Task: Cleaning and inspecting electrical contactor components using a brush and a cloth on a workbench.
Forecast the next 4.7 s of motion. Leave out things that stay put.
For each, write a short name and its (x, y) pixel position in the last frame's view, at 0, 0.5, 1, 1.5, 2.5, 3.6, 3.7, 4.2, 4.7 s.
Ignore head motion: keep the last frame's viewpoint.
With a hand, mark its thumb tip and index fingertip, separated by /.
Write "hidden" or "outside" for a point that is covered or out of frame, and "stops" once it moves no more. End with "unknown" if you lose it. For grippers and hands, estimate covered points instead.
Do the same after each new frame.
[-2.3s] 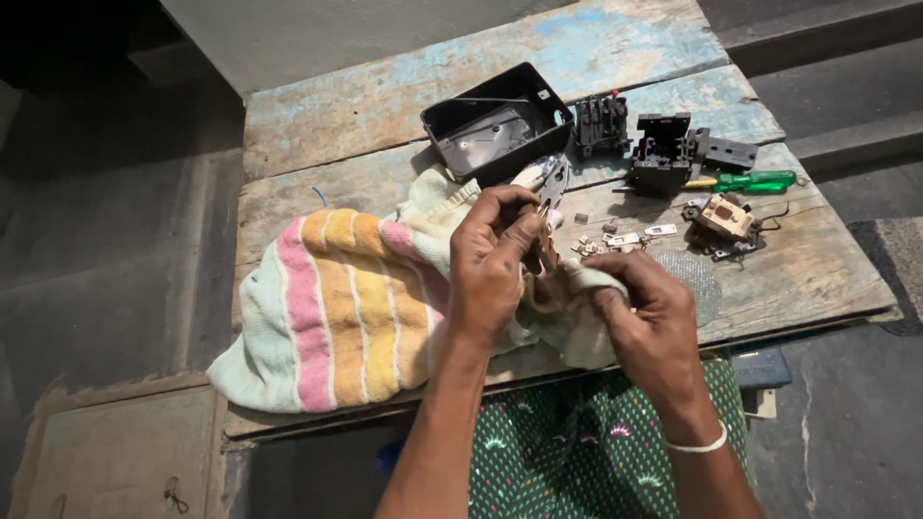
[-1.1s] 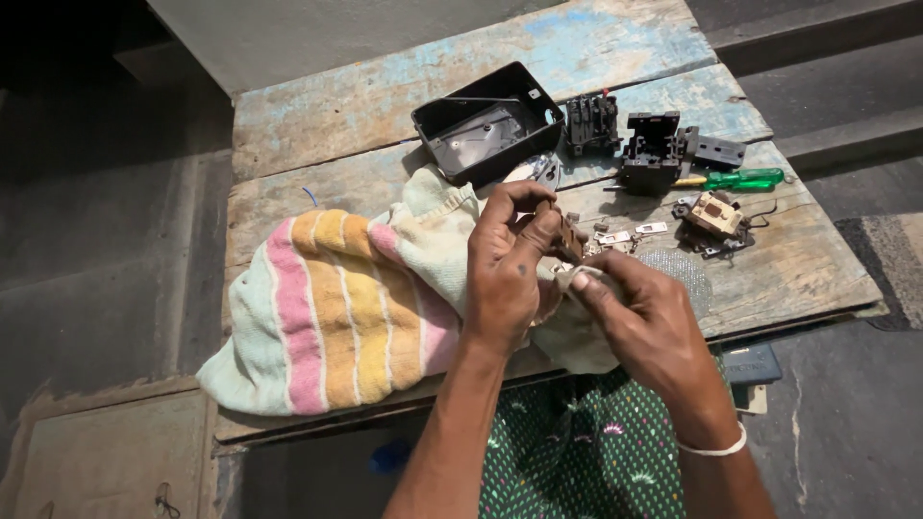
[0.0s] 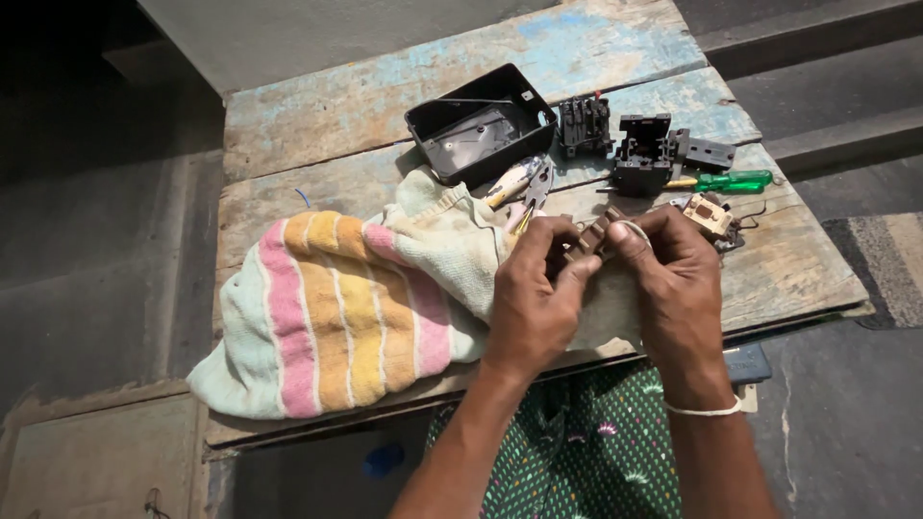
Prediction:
small brown contact carrier: (593, 236) (590, 226) (593, 229) (590, 223) (592, 235) (595, 252) (596, 251) (591, 265) (583, 270)
left hand: (589, 258)/(577, 236) (570, 246)/(569, 238) (589, 265)/(585, 231) (576, 251)/(578, 230) (575, 253)/(574, 241) (588, 278)/(599, 239) (594, 280)/(601, 235) (599, 285)/(607, 229) (584, 282)/(583, 262)
right hand: (620, 228)/(618, 239) (605, 244)/(600, 251) (615, 226)/(621, 238) (613, 232)/(607, 235) (625, 226)/(617, 223) (632, 214)/(632, 217) (631, 213)/(633, 216) (629, 209)/(633, 213) (647, 198)/(652, 205)

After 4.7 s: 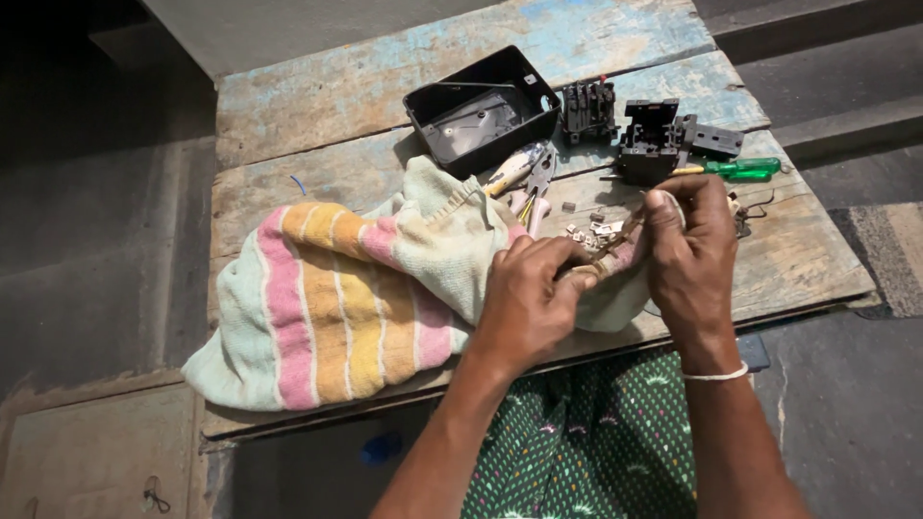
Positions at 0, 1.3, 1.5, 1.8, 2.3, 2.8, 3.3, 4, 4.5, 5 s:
small brown contact carrier: (587, 264) hidden hidden hidden (569, 244) (539, 195) (525, 239) (522, 210) (529, 223) (535, 222)
left hand: (588, 276)/(587, 255) (596, 251)/(595, 257) (594, 256)/(594, 259) (586, 261)/(586, 266) (580, 248)/(583, 257) (551, 202)/(553, 201) (534, 192)/(536, 207) (512, 179)/(522, 195) (527, 193)/(534, 208) (532, 196)/(538, 209)
right hand: (653, 190)/(658, 197) (634, 210)/(646, 216) (637, 196)/(650, 204) (640, 181)/(650, 191) (612, 179)/(627, 173) (532, 263)/(548, 252) (550, 258)/(560, 256) (570, 282)/(554, 255) (542, 239)/(543, 212) (591, 226)/(595, 227)

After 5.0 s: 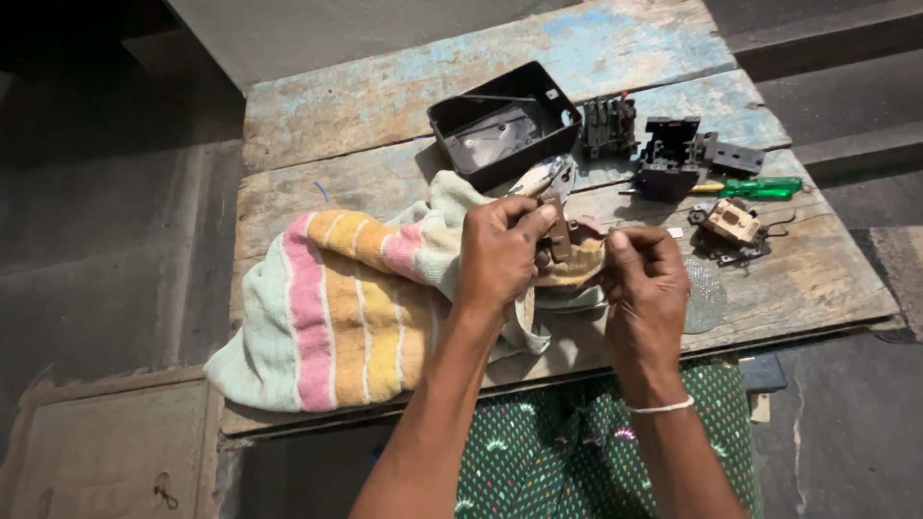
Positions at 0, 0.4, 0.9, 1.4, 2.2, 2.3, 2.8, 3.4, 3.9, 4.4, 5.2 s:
small brown contact carrier: (555, 232) (565, 249) (564, 252) (553, 269) (542, 267) (539, 263) (528, 248) (525, 239) (532, 241) (531, 236) (544, 247)
left hand: (554, 207)/(559, 219) (564, 226)/(568, 243) (566, 230)/(563, 244) (552, 238)/(545, 252) (545, 251)/(543, 261) (542, 248)/(542, 261) (521, 222)/(531, 226) (515, 216)/(524, 222) (533, 225)/(537, 229) (539, 232)/(524, 235) (536, 228)/(544, 228)
right hand: (612, 237)/(615, 238) (589, 230)/(593, 238) (583, 227)/(587, 235) (571, 228)/(576, 239) (569, 235)/(564, 242) (571, 236)/(565, 243) (600, 233)/(599, 229) (550, 278)/(547, 269) (558, 272)/(560, 257) (545, 266)/(543, 248) (599, 246)/(597, 237)

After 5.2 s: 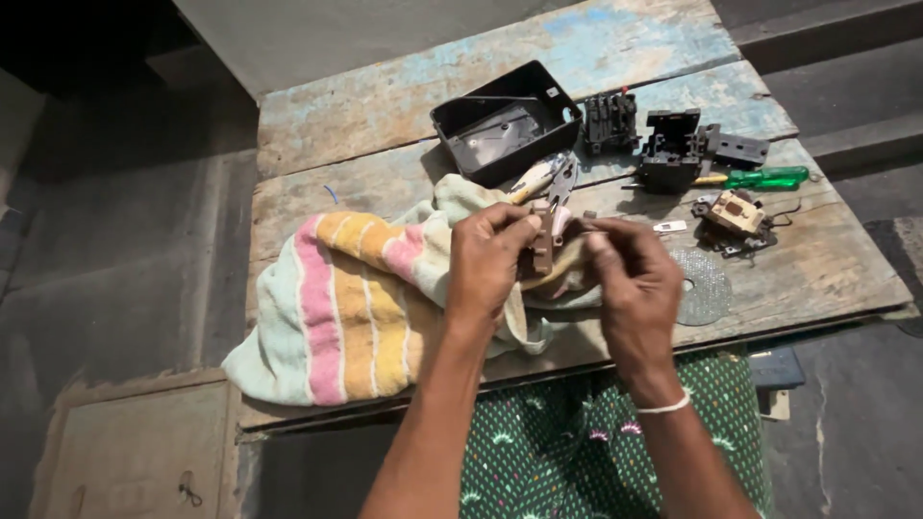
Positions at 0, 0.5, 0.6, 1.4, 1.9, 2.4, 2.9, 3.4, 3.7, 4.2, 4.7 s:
striped pastel towel: (404, 294) (401, 288) (401, 288) (405, 291) (377, 302) (383, 292) stops
small brown contact carrier: (542, 238) (552, 240) (554, 233) (558, 259) (589, 187) (600, 194) (629, 190) stops
grey abrasive disc: (695, 287) (695, 287) (695, 287) (695, 287) (695, 287) (695, 287) (681, 278) (677, 274) (696, 276) (663, 243) (651, 256)
left hand: (534, 220)/(542, 219) (542, 225)/(548, 218) (543, 227)/(549, 216) (536, 268)/(555, 245) (579, 169)/(588, 167) (599, 176)/(602, 181) (614, 172)/(611, 173) (592, 175)/(602, 181) (666, 211)/(663, 197) (652, 233)/(653, 217) (643, 246)/(633, 230)
right hand: (597, 236)/(594, 227) (578, 233)/(572, 231) (583, 240)/(574, 236) (571, 239)/(566, 244) (431, 319)/(426, 308) (510, 313)/(504, 284) (674, 280)/(714, 243) (661, 281)/(710, 236) (688, 257)/(715, 243) (675, 243)/(675, 217) (656, 247)/(665, 236)

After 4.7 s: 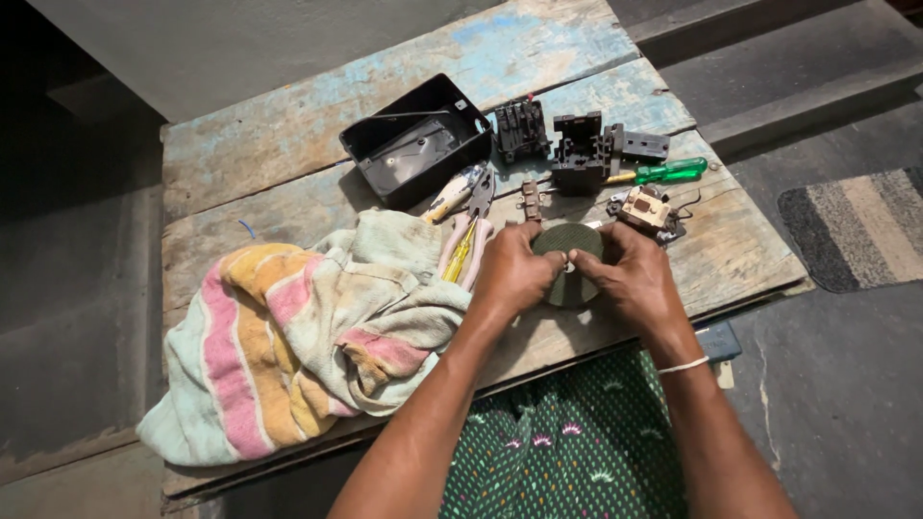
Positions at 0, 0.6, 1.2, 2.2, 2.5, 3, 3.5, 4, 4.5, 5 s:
grey abrasive disc: (570, 265) (569, 267) (569, 264) (575, 264) (575, 269) (576, 270) (578, 274) (572, 285) stops
left hand: (561, 255)/(553, 240) (562, 257)/(549, 241) (557, 251)/(548, 240) (560, 243)/(565, 236) (561, 245)/(570, 245) (557, 245)/(569, 244) (569, 246)/(574, 249) (571, 243)/(576, 255) (566, 246)/(575, 258) (565, 246)/(571, 249)
right hand: (574, 254)/(584, 242) (574, 257)/(588, 244) (572, 255)/(588, 241) (602, 235)/(583, 237) (596, 237)/(576, 241) (594, 236)/(578, 241) (595, 241)/(577, 241) (587, 252)/(562, 256) (592, 254)/(570, 254) (586, 239)/(572, 248)

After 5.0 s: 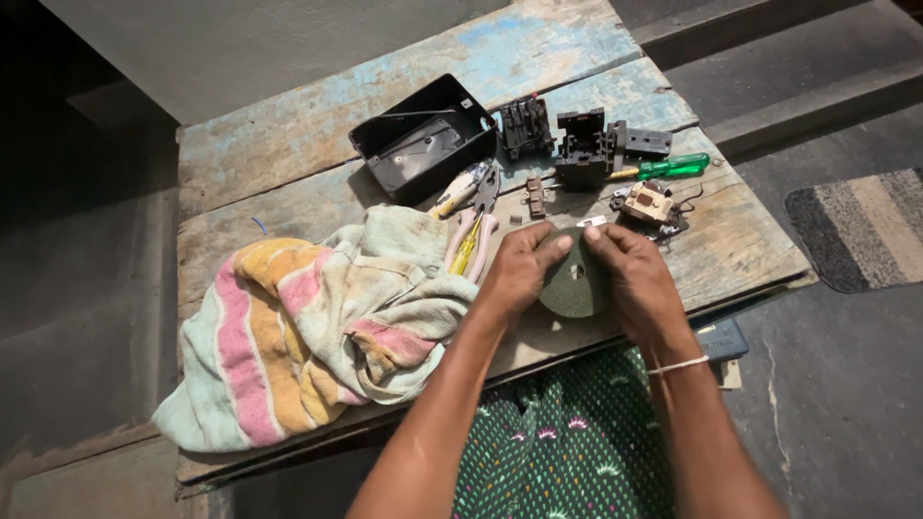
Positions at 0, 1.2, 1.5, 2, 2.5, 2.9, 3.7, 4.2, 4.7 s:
grey abrasive disc: (575, 272) (568, 281) (568, 280) (555, 262) (563, 261) (560, 269) stops
left hand: (570, 240)/(576, 244) (562, 231)/(579, 247) (559, 230)/(579, 240) (541, 219)/(554, 239) (554, 250)/(555, 250) (554, 258)/(549, 252) (557, 257)/(545, 249) stops
right hand: (590, 233)/(577, 243) (582, 232)/(558, 241) (581, 234)/(560, 241) (568, 244)/(554, 235) (570, 251)/(562, 237) (568, 258)/(563, 249) (568, 259)/(567, 248) (570, 257)/(573, 247) (567, 254)/(577, 244)

